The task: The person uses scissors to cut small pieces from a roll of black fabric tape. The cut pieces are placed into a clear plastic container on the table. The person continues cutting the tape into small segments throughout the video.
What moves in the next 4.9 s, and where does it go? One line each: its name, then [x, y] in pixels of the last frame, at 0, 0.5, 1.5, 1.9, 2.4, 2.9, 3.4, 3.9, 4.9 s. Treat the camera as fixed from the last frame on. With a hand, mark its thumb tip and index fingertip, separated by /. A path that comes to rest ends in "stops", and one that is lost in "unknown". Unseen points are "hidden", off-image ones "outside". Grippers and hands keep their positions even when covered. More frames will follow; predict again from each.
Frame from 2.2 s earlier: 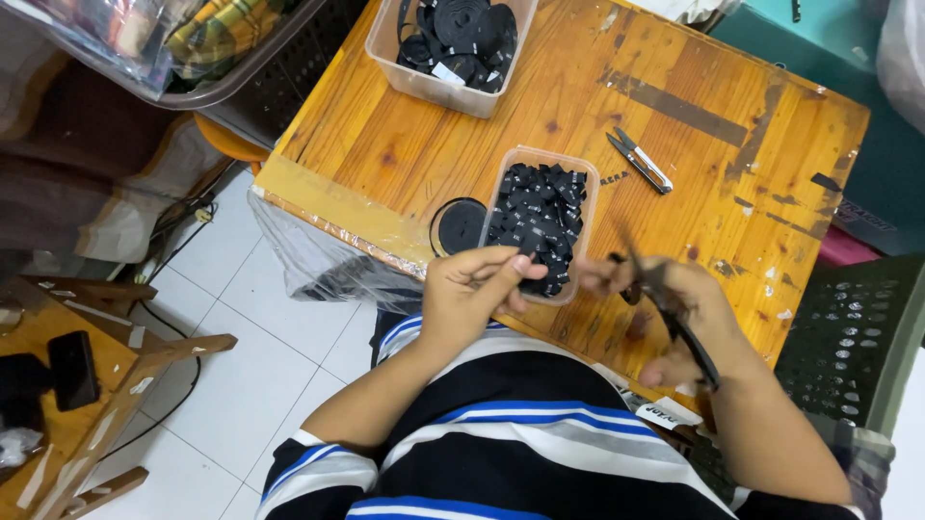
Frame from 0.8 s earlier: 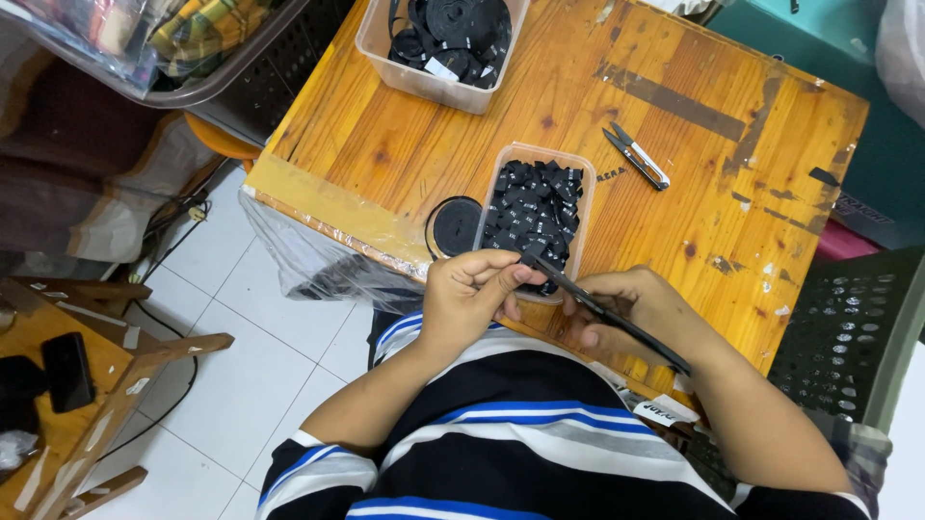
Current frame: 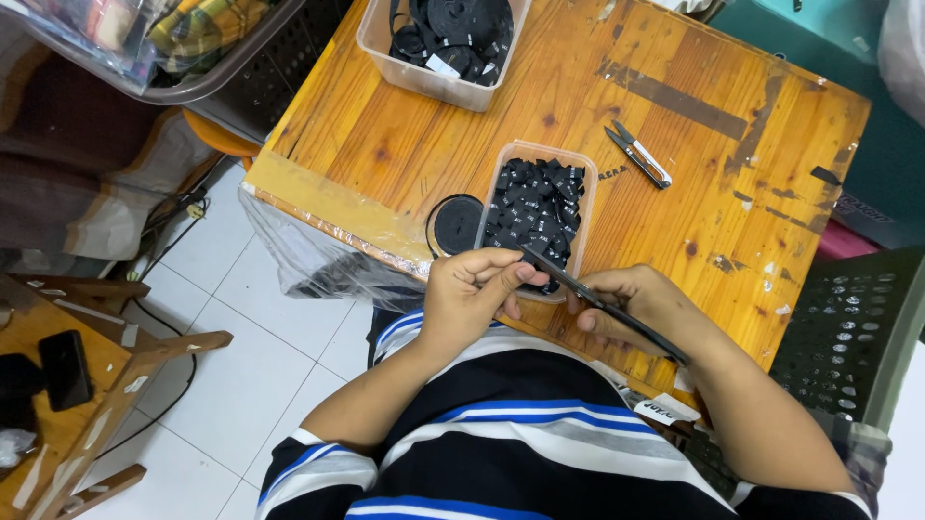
large black scissors: [597, 302] [593, 300] [631, 259] [628, 264] [659, 246] [613, 286] [592, 296] [581, 294] [580, 294]
left hand: [535, 268]/[537, 258] [533, 265]/[536, 255] [555, 292]/[543, 234] [574, 307]/[570, 284] [563, 290]/[568, 282] [507, 240]/[510, 226] [508, 243]/[510, 235] stops
right hand: [570, 321]/[560, 305] [567, 321]/[561, 306] [570, 302]/[590, 259] [568, 295]/[591, 262] [590, 284]/[627, 236] [612, 324]/[575, 276] [592, 319]/[562, 315] [581, 318]/[558, 307] [571, 310]/[558, 309]

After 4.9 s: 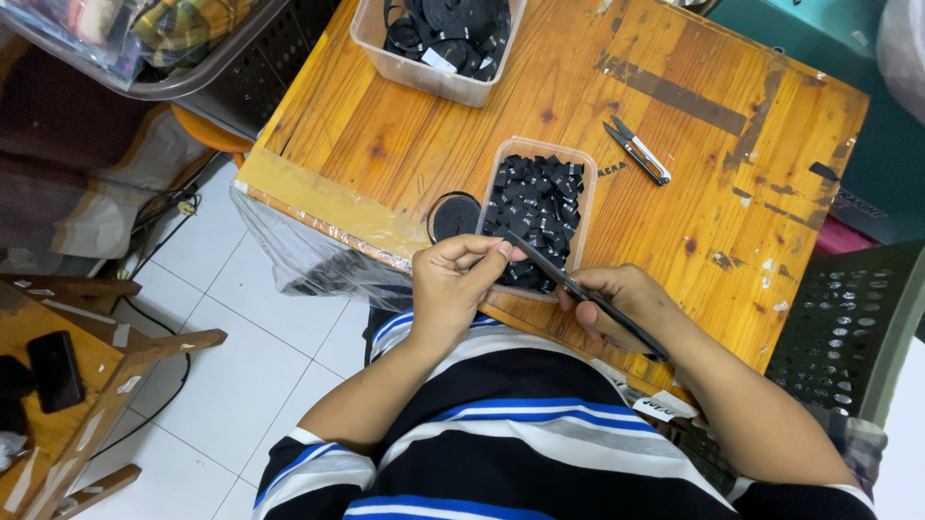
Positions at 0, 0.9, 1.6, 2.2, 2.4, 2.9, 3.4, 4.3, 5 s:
large black scissors: [581, 293] [597, 282] [632, 259] [648, 266] [620, 292] [601, 295] [593, 293] [625, 267] [653, 255]
roll of black fabric tape: [457, 218] [456, 219] [459, 231] [450, 230] [448, 228] [451, 227] [451, 227] [451, 235] [452, 239]
left hand: [508, 246]/[510, 238] [506, 244]/[512, 239] [571, 307]/[577, 300] [519, 260]/[524, 248] [502, 248]/[509, 238] [522, 254]/[528, 248] [519, 257]/[523, 249] [538, 282]/[540, 264] [568, 303]/[573, 292]
right hand: [572, 310]/[558, 309] [590, 310]/[568, 289] [574, 297]/[594, 252] [612, 335]/[611, 255] [594, 350]/[579, 291] [581, 307]/[563, 293] [571, 306]/[560, 291] [570, 299]/[584, 255] [590, 281]/[617, 249]

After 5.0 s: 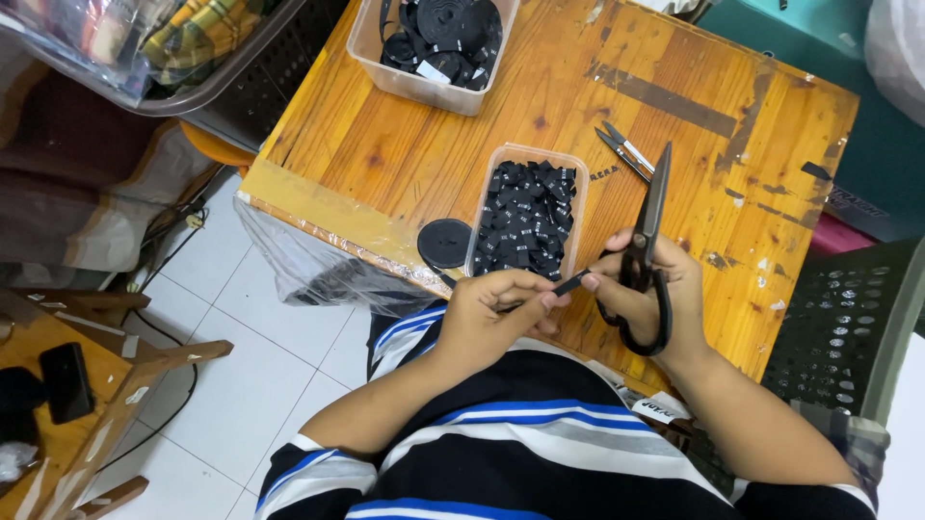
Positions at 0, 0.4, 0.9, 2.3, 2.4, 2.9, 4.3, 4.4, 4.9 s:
large black scissors: [642, 254] [629, 285] [602, 298] [584, 297] [585, 296] [609, 271] [601, 297] [600, 298] [583, 294]
left hand: [558, 302]/[564, 292] [505, 253]/[512, 246] [505, 248]/[510, 241] [512, 254]/[517, 250] [512, 254]/[518, 248] [551, 300]/[541, 256] [497, 246]/[503, 238] [503, 249]/[508, 241] [515, 256]/[519, 249]
right hand: [581, 281]/[606, 249] [615, 346]/[581, 274] [592, 341]/[561, 295] [563, 325]/[554, 294] [564, 326]/[557, 296] [564, 303]/[576, 259] [577, 348]/[566, 305] [579, 349]/[561, 309] [579, 304]/[561, 308]

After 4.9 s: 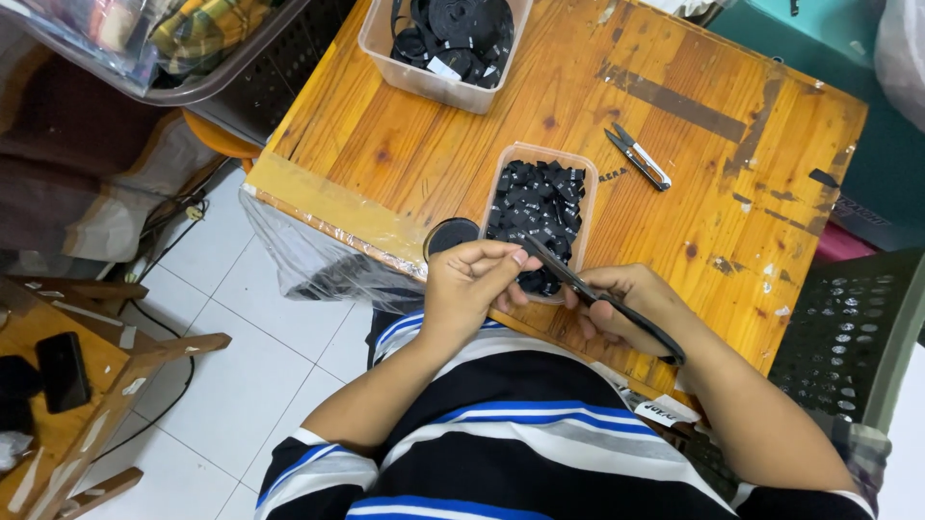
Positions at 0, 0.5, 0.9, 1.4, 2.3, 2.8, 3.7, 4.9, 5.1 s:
large black scissors: [593, 295] [589, 295] [598, 276] [638, 263] [606, 300] [599, 300] [601, 279] [715, 225] [692, 274]
left hand: [525, 255]/[529, 248] [523, 255]/[527, 248] [521, 256]/[530, 251] [568, 306]/[572, 295] [520, 245]/[527, 243] [527, 254]/[532, 250] [521, 252]/[523, 240] [559, 260]/[564, 256] [547, 247]/[553, 242]
right hand: [589, 305]/[569, 308] [581, 308]/[567, 311] [587, 303]/[568, 286] [578, 292]/[600, 256] [580, 323]/[572, 311] [575, 319]/[567, 312] [586, 299]/[579, 297] [634, 254]/[688, 182] [623, 299]/[668, 227]

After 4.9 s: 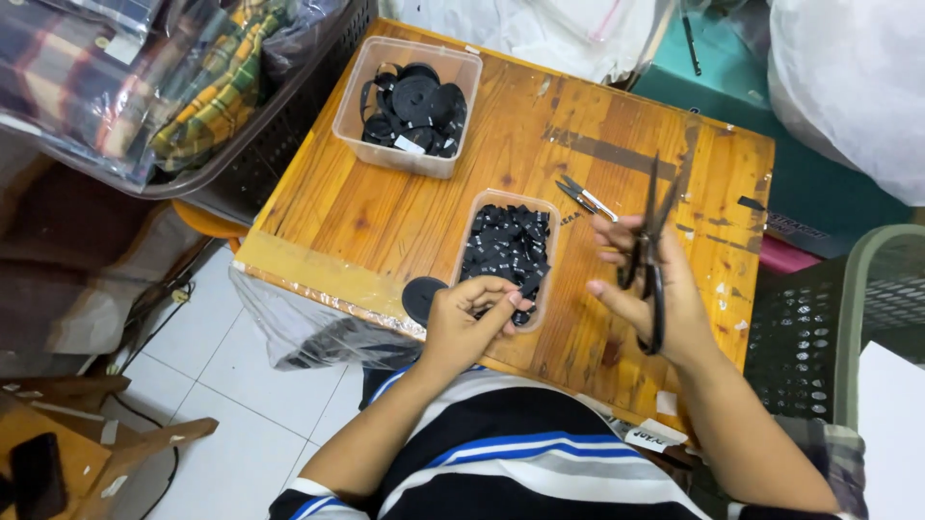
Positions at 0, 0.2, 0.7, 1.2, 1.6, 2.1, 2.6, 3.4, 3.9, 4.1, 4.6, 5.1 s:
large black scissors: [647, 253] [639, 298] [537, 363] [541, 336] [551, 367] [556, 379] [538, 355] [537, 339] [534, 353] [532, 351] stops
roll of black fabric tape: [422, 299] [411, 292] [434, 290] [430, 290] [424, 291] [413, 287] [402, 284] [403, 279] stops
left hand: [522, 298]/[526, 294] [510, 287]/[515, 282] [502, 217]/[501, 219] [502, 230]/[504, 227] [503, 240]/[505, 236] [481, 271]/[485, 268] [485, 276]/[488, 270] [493, 278]/[496, 281] [487, 280]/[490, 285] [489, 276]/[493, 287] stops
right hand: [586, 285]/[620, 220] [585, 327]/[612, 259] [499, 392]/[551, 317] [518, 369]/[542, 323] [542, 400]/[532, 352] [540, 414]/[551, 341] [524, 386]/[528, 337] [535, 367]/[528, 323] [528, 379]/[527, 333] [528, 375]/[525, 336] stops

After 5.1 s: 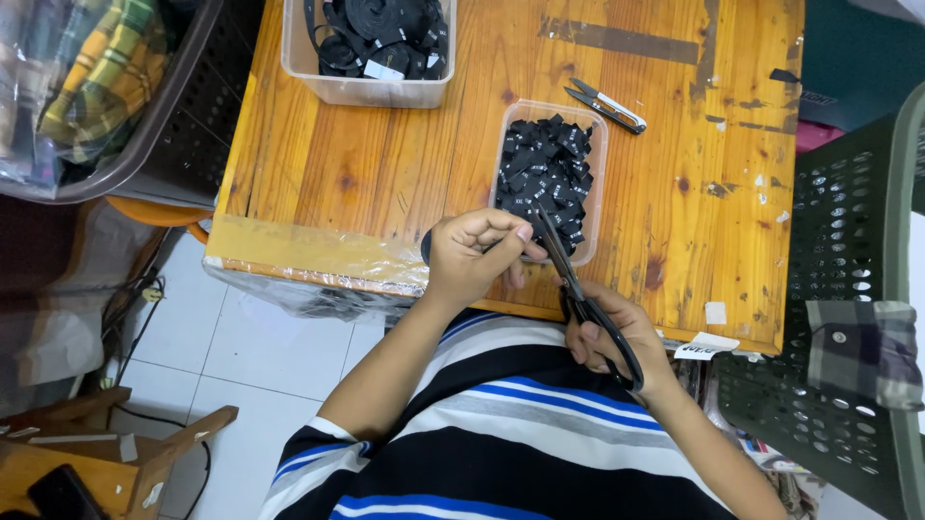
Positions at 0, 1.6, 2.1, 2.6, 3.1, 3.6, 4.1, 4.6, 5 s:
left hand: [528, 230]/[537, 236] [533, 230]/[541, 236] [533, 230]/[542, 233] [535, 230]/[544, 234] [534, 229]/[544, 233] [526, 217]/[541, 222] [520, 221]/[538, 218] stops

